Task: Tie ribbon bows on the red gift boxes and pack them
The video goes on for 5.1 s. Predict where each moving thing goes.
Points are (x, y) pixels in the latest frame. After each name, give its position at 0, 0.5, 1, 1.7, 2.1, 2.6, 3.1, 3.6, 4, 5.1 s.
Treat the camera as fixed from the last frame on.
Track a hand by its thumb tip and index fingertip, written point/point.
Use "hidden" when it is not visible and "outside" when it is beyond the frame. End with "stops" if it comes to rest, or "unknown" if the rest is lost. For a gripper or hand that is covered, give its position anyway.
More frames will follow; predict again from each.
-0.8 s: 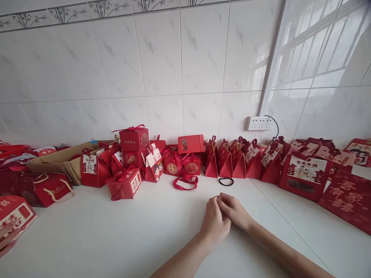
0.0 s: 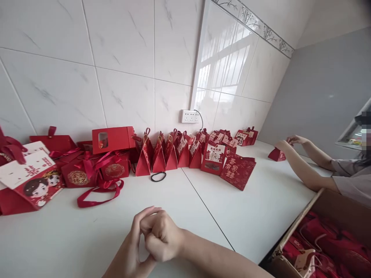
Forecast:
red gift box with clear window and white illustrated card: (213, 158) (213, 158) (213, 158) (175, 187) (133, 225) (137, 232) (136, 238) (132, 245) (135, 247) (138, 244)
left hand: (157, 242)/(152, 207) (156, 235)/(161, 210) (158, 239)/(170, 231) (156, 226)/(150, 202) (119, 202)/(121, 196) (121, 210)/(125, 216) (130, 214)/(125, 210) (124, 217)/(134, 208) (131, 222)/(137, 210) (127, 215)/(140, 203)
right hand: (147, 242)/(155, 238) (133, 244)/(145, 255) (210, 149)/(207, 148) (178, 169)/(171, 169) (126, 202)/(129, 198) (139, 193)/(145, 207) (143, 208)/(147, 210) (138, 219)/(141, 215) (142, 218)/(138, 216) (144, 209)/(143, 213)

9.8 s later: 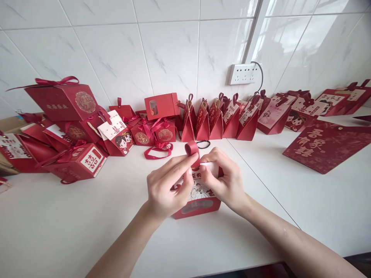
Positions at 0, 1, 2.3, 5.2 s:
red gift box with clear window and white illustrated card: (197, 192) (198, 193) (197, 193) (197, 156)
left hand: (187, 167)/(201, 157) (187, 167)/(202, 157) (187, 167)/(202, 156) (207, 183)/(189, 149)

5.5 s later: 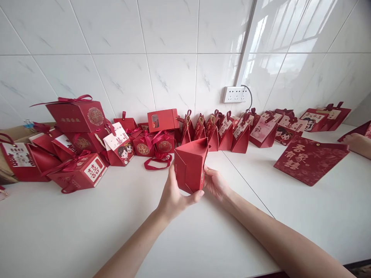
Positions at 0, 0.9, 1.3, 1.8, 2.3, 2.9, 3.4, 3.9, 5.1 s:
red gift box with clear window and white illustrated card: (191, 166) (187, 163) (193, 160) (191, 183) (192, 184) (192, 184) (192, 184) (192, 184) (185, 172)
left hand: (202, 189)/(183, 156) (172, 162)/(182, 162) (188, 174)/(192, 172) (181, 167)/(180, 166) (184, 169)/(182, 172) (184, 169)/(182, 172) (184, 169)/(182, 170) (184, 169)/(182, 170) (171, 161)/(171, 160)
right hand: (199, 167)/(198, 166) (206, 157)/(201, 159) (213, 154)/(207, 157) (207, 169)/(201, 169) (206, 168)/(204, 172) (207, 167)/(204, 172) (207, 167)/(204, 171) (207, 167)/(204, 171) (202, 161)/(198, 165)

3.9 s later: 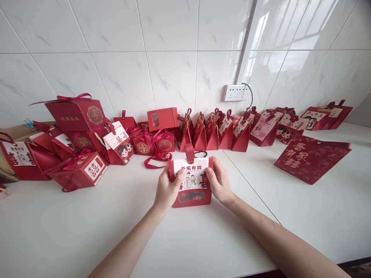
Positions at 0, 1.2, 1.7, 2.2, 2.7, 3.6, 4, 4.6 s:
red gift box with clear window and white illustrated card: (192, 182) (185, 171) (195, 163) (190, 158) (192, 156) (197, 168) (198, 170) (203, 161)
left hand: (184, 167)/(182, 169) (171, 159)/(171, 158) (185, 169)/(183, 161) (162, 157)/(172, 155) (159, 161)/(171, 157) (173, 160)/(181, 183) (175, 163)/(185, 185) (175, 170)/(187, 164)
right hand: (207, 166)/(204, 170) (202, 160)/(198, 164) (210, 155)/(201, 160) (211, 152)/(203, 161) (210, 159)/(206, 150) (215, 150)/(203, 151) (217, 150)/(204, 151) (223, 154)/(212, 149)

